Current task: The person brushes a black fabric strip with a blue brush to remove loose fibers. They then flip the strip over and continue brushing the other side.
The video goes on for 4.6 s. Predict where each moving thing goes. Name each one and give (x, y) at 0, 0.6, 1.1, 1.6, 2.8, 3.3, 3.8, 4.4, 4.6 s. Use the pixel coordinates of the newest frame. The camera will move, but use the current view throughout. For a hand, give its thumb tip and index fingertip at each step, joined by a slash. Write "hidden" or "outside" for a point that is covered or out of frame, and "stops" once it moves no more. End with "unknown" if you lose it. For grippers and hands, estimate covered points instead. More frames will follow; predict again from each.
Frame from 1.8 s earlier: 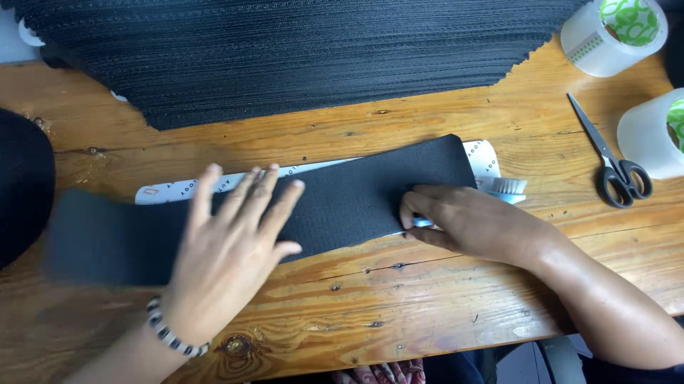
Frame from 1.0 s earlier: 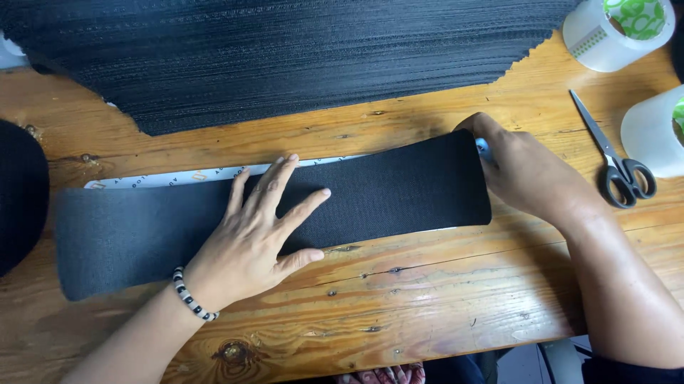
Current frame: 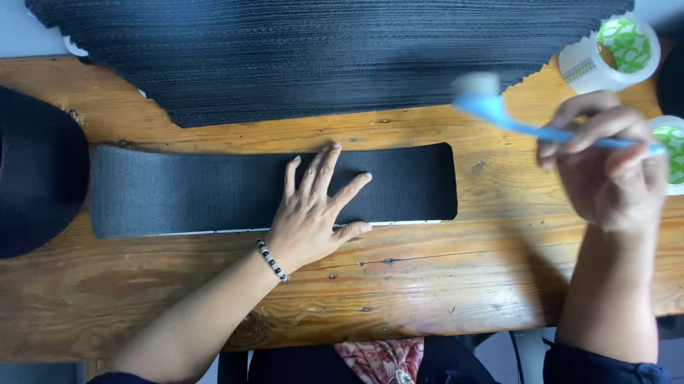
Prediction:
blue brush: (545, 130) (449, 149) (446, 152) (452, 145) (472, 168) (445, 146) (478, 143) (474, 135) (477, 152)
left hand: (371, 226)/(369, 175) (360, 222)/(367, 171) stops
right hand: (633, 150)/(575, 148) (484, 148)/(466, 150) (472, 153)/(458, 144) (472, 140)/(469, 134) (515, 156)/(504, 153) (479, 108)/(457, 126) (512, 96)/(494, 119) (510, 94)/(489, 114) (498, 101)/(483, 127)

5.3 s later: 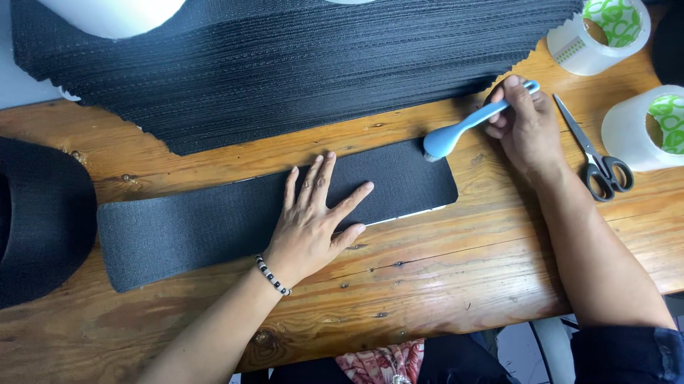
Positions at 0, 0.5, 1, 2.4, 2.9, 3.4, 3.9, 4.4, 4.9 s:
black fabric strip: (278, 213) (277, 214) (277, 214) (278, 213) (278, 213) (279, 212) (281, 211) (287, 208) (301, 205)
blue brush: (476, 118) (480, 124) (479, 141) (444, 157) (443, 162) (449, 171) (427, 143) (436, 152) (443, 142)
left hand: (362, 226)/(370, 184) (362, 226)/(370, 184) (361, 227)/(370, 184) (363, 227)/(371, 184) (362, 227)/(372, 185) (362, 227)/(372, 185) (360, 231)/(359, 179) (347, 233)/(350, 178) (348, 230)/(351, 175)
right hand: (509, 78)/(498, 103) (513, 77)/(505, 104) (501, 94)/(493, 125) (466, 126)/(458, 140) (460, 128)/(456, 143) (458, 136)/(458, 158) (451, 126)/(444, 132) (460, 129)/(451, 141) (468, 120)/(459, 133)

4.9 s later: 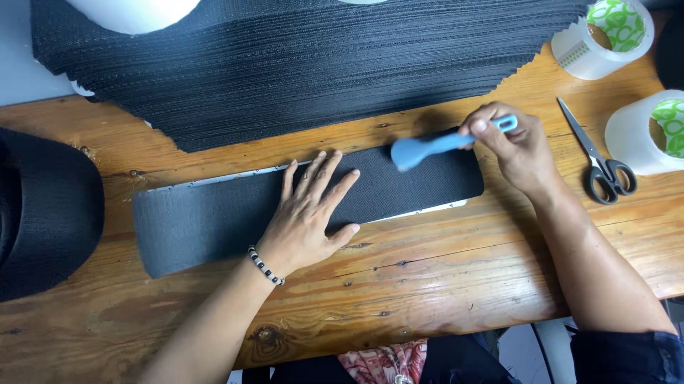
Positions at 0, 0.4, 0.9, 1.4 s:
blue brush: (449, 142) (449, 165) (425, 204) (430, 143)
right hand: (474, 121)/(464, 133) (466, 138)/(462, 151) (455, 208)/(444, 217) (463, 119)/(456, 129)

